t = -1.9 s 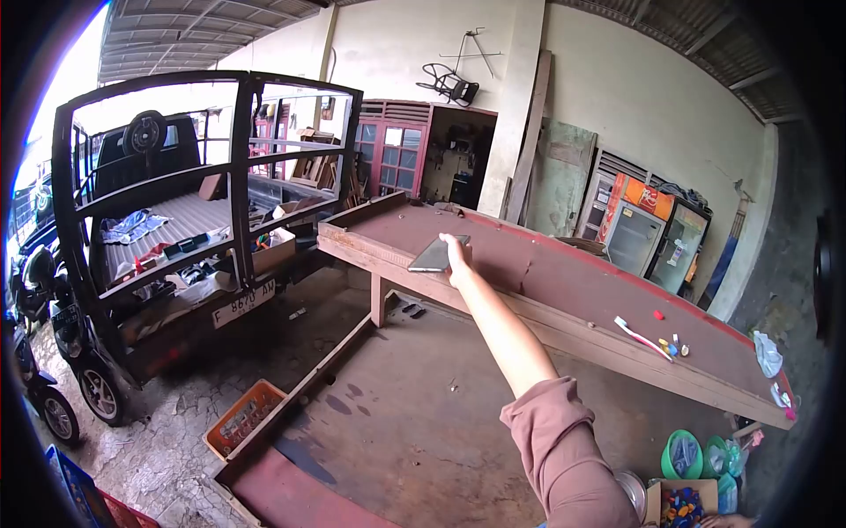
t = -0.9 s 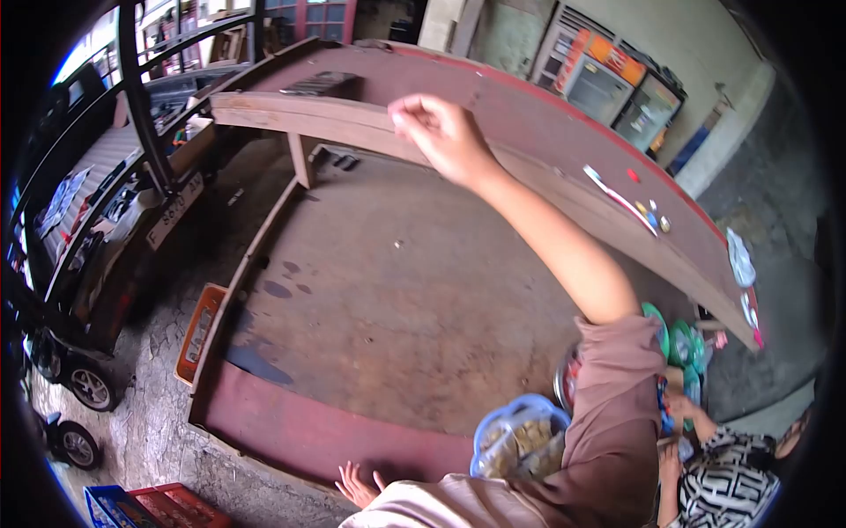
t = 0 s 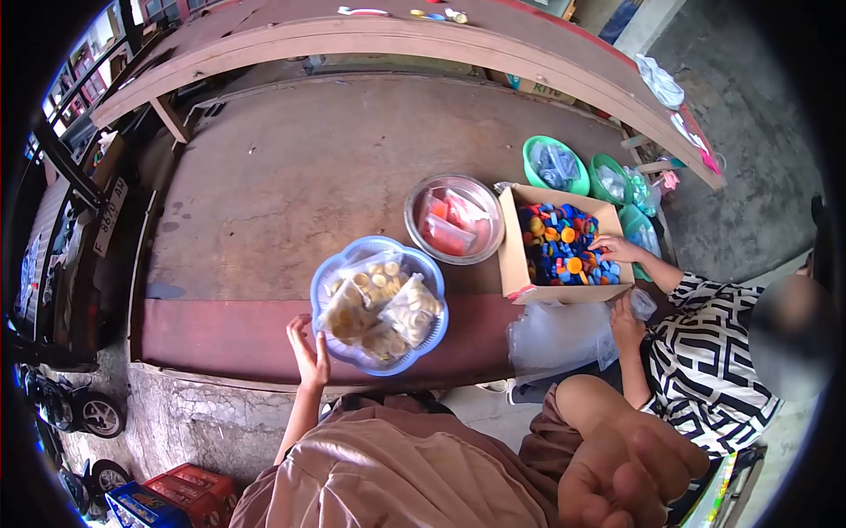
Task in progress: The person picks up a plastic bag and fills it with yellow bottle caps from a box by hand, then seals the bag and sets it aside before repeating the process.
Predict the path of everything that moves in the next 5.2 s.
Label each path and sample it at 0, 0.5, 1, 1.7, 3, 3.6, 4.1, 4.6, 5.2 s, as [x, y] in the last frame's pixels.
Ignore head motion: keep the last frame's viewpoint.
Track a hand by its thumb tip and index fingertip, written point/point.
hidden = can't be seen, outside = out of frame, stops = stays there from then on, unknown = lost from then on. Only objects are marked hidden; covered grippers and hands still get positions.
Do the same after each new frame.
clear plastic bag: hidden hidden hidden [542, 325] [526, 329] [451, 326] [496, 321] [533, 317] [489, 327]
left hand: [320, 333]/[307, 318] [432, 347]/[427, 326] [432, 331]/[443, 303] [436, 309]/[430, 283] [505, 341]/[491, 314] [427, 333]/[414, 318] [456, 334]/[454, 317] [516, 352]/[505, 335] [481, 365]/[478, 357]
right hand: [600, 522]/[620, 510] [537, 338]/[540, 329] [543, 336]/[554, 321] [551, 330]/[555, 328] [540, 316]/[541, 308] [554, 322]/[563, 311] [564, 313]/[577, 306] [521, 357]/[529, 330] [507, 345]/[508, 336]

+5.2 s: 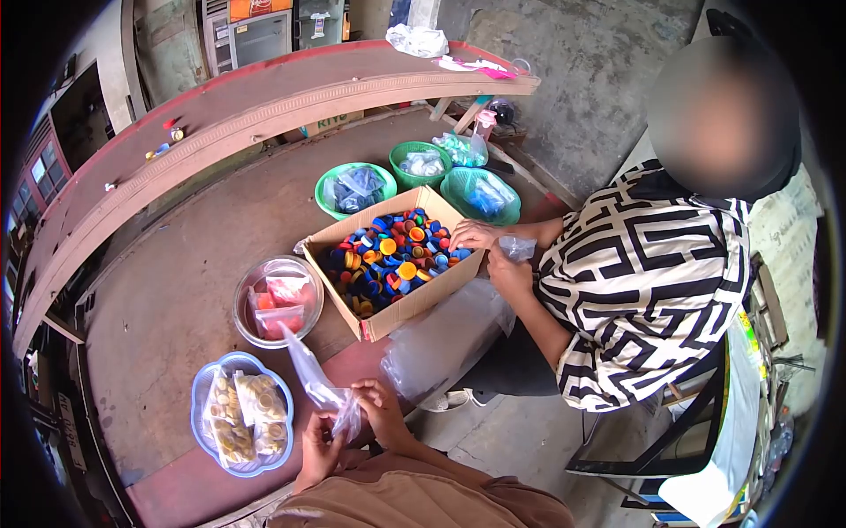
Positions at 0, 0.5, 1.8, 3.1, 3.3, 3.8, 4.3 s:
clear plastic bag: [325, 389] [326, 425] [347, 415] [338, 411] [333, 410] [329, 404] [295, 370]
left hand: [344, 427]/[334, 421] [309, 429]/[321, 421] [321, 414]/[338, 404] [316, 405]/[323, 410] [311, 405]/[319, 411] [305, 400]/[312, 405] [300, 383]/[294, 373]
right hand: [354, 396]/[351, 386] [337, 407]/[330, 398] [342, 380]/[329, 378] [735, 262]/[784, 186] [735, 275]/[778, 196] [725, 280]/[741, 205] [313, 381]/[304, 353]

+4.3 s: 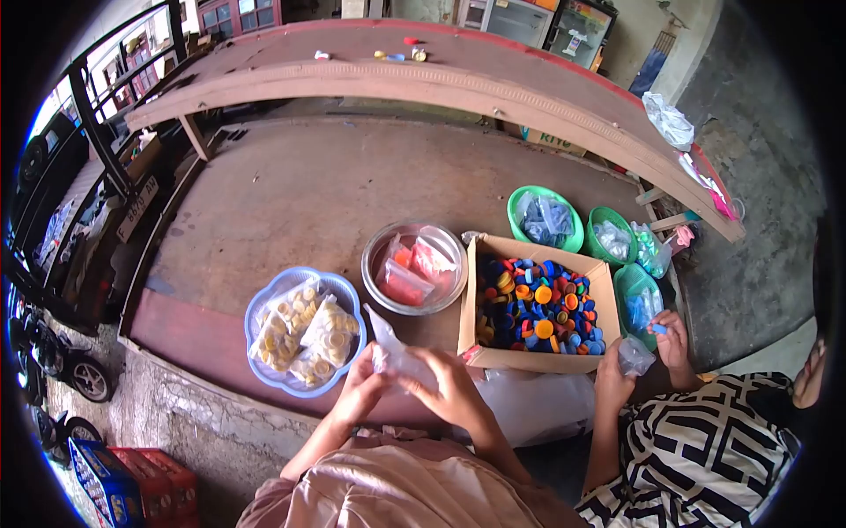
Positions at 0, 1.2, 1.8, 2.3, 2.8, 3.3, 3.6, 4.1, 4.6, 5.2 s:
clear plastic bag: [395, 354] [419, 344] [418, 344] [415, 371] [414, 354] [433, 375] [420, 387] [415, 384] [416, 382] [427, 370]
yellow bottle cap: hidden hidden hidden hidden hidden hidden hidden hidden [497, 302] [419, 364]
left hand: [390, 369]/[392, 356] [410, 358]/[391, 324] [409, 362]/[407, 337] [399, 368]/[404, 336] [405, 373]/[408, 343] [428, 419]/[440, 356] [422, 404]/[422, 355] [420, 405]/[411, 354] [423, 404]/[413, 353] [431, 392]/[422, 339]
right hand: [403, 377]/[415, 346] [417, 370]/[429, 334] [437, 366]/[440, 320] [435, 381]/[425, 342] [428, 386]/[424, 378] [433, 400]/[439, 379] [436, 381]/[437, 370] [490, 324]/[490, 310] [486, 312]/[502, 294] [431, 386]/[432, 359]

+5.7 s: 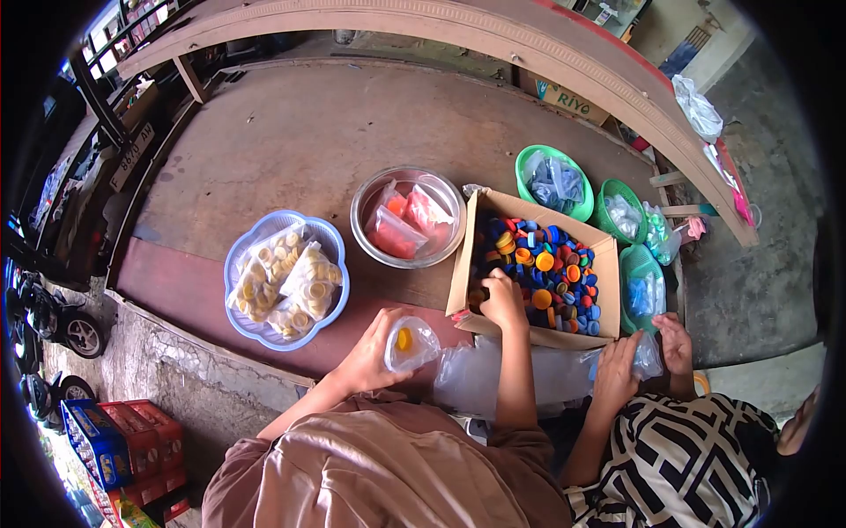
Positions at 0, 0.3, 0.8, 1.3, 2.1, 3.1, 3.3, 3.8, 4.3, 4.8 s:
yellow bottle cap: hidden hidden hidden [527, 271] [398, 340] [399, 335] [399, 336] [392, 331] hidden hidden
yellow bottle cap: hidden hidden hidden hidden hidden [457, 315] [479, 291] hidden hidden hidden
yellow bottle cap: hidden hidden hidden hidden hidden hidden hidden [511, 240] [401, 335] [397, 334]
right hand: [488, 297]/[482, 286] [491, 299]/[483, 289] [489, 291]/[486, 282] [533, 274]/[537, 264] [486, 290]/[485, 284] [456, 320]/[465, 303] [484, 292]/[494, 276] [507, 244]/[520, 229] [439, 318]/[445, 293] [501, 255]/[510, 236]

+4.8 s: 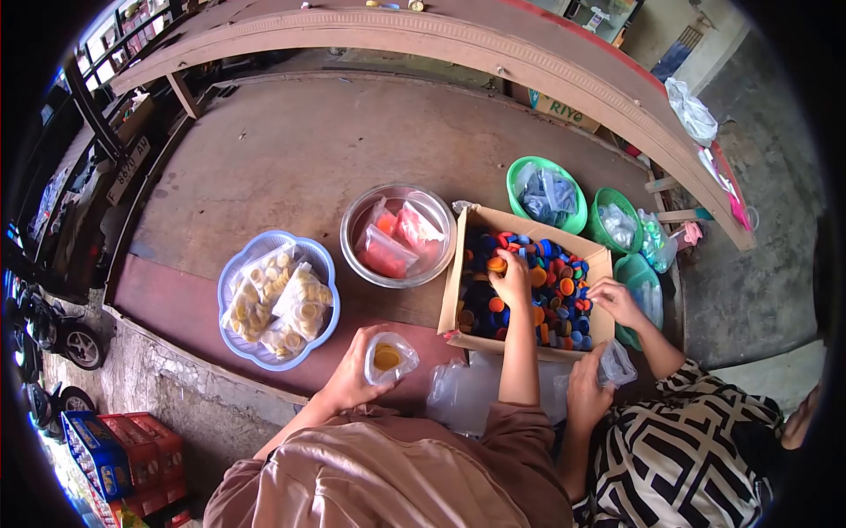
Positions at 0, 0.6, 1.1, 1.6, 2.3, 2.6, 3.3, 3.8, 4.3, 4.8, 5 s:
clear plastic bag: [390, 359] [391, 363] [394, 358] [397, 367] [395, 362] [397, 367] [396, 364] [388, 367] [403, 380] [405, 373] [405, 372]
yellow bottle cap: [497, 265] [522, 263] [398, 353] [392, 368] [388, 363] hidden hidden hidden hidden hidden hidden
yellow bottle cap: hidden hidden hidden hidden [433, 325] [395, 369] [392, 364] hidden hidden hidden hidden
yellow bottle cap: hidden hidden hidden hidden hidden hidden [531, 281] [474, 326] [399, 378] [401, 372] [401, 370]
left hand: [398, 381]/[387, 328] [397, 386]/[388, 334] [401, 383]/[392, 328] [404, 390]/[394, 336] [401, 385]/[390, 331] [403, 391]/[394, 337] [402, 387]/[392, 334] [401, 389]/[394, 339] [405, 404]/[404, 350] [407, 395]/[401, 345] [406, 395]/[401, 343]
right hand: [493, 272]/[501, 252] [514, 267]/[529, 246] [403, 364]/[411, 334] [483, 282]/[486, 274] [446, 330]/[451, 320] [429, 347]/[426, 334] [534, 279]/[540, 276] [391, 376]/[386, 365] [416, 360]/[420, 349] [503, 276]/[518, 265] [518, 268]/[534, 255]

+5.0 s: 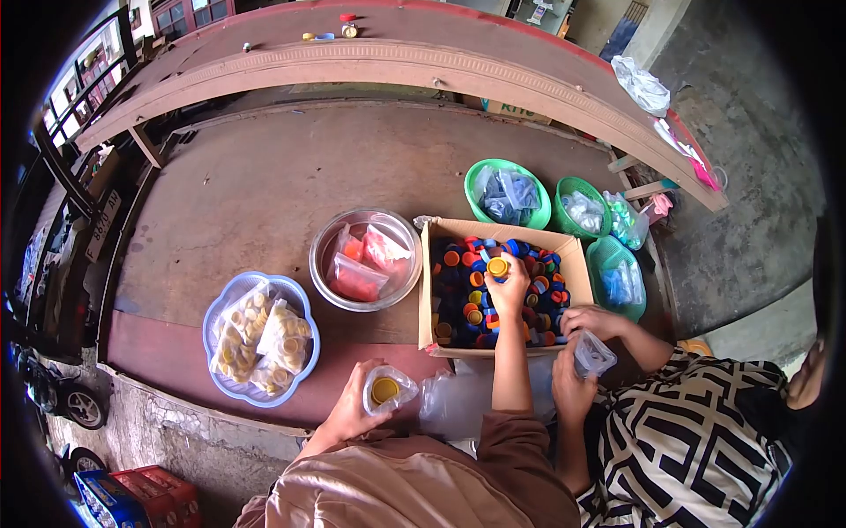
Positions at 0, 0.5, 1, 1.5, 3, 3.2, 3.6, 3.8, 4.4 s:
small bunch of yellow bottle caps: [498, 267] [498, 267] [496, 270] [503, 261] [513, 268] [514, 272] [388, 381] [380, 382] [381, 385]
right hand: [486, 272]/[500, 257] [489, 269]/[501, 257] [490, 276]/[498, 259] [489, 261]/[506, 243] [515, 272]/[513, 259] [518, 269]/[515, 255] [382, 380]/[388, 369] [378, 389]/[381, 379] [469, 291]/[465, 278]

